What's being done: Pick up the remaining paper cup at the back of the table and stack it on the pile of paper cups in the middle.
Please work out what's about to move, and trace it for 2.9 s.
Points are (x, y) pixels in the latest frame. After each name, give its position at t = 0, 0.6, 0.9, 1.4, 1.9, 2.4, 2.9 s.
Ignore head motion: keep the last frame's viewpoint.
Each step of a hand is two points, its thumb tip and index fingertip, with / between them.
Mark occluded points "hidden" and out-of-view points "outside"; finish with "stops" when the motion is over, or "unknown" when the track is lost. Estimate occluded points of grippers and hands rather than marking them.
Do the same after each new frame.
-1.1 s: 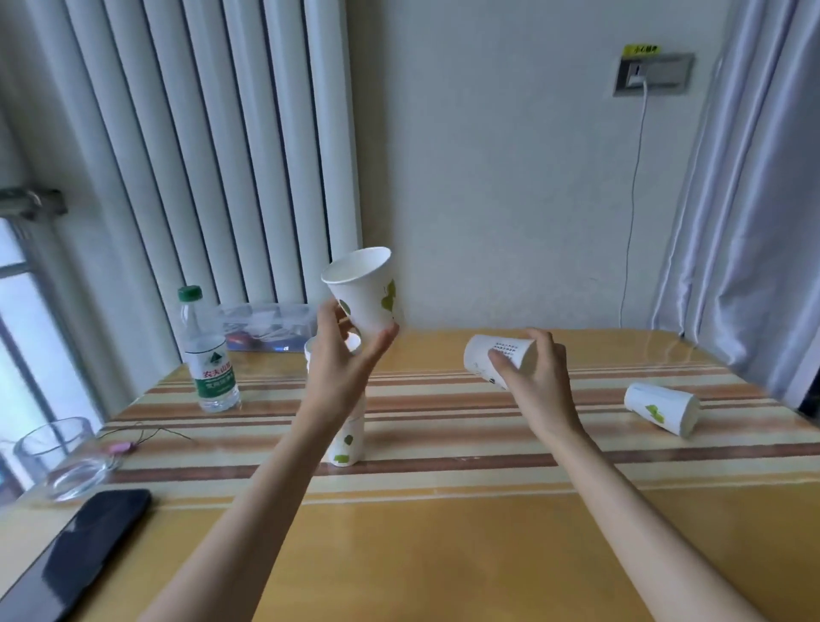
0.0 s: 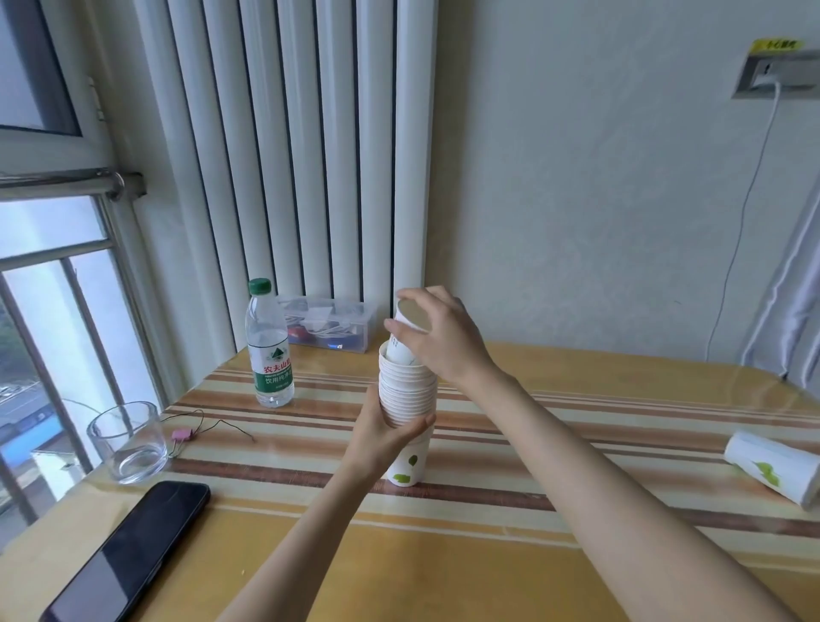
white paper cup with green leaf print: (409, 332) (409, 360) (409, 360) (409, 360) (409, 360) (409, 360) hidden
white paper cup with green leaf print: (774, 467) (774, 467) (774, 467) (766, 461) (593, 429) (477, 310) (411, 352)
left hand: (437, 418)/(406, 379) (424, 426)/(408, 396) (577, 494)/(565, 457) (604, 516)/(573, 475) (613, 489)/(557, 408) (439, 400)/(405, 355) (424, 448)/(384, 397)
right hand: (387, 317)/(396, 290) (506, 379)/(500, 373) (682, 464)/(680, 447) (747, 478)/(805, 448) (583, 439)/(600, 370) (478, 306)/(508, 273) (397, 360)/(421, 323)

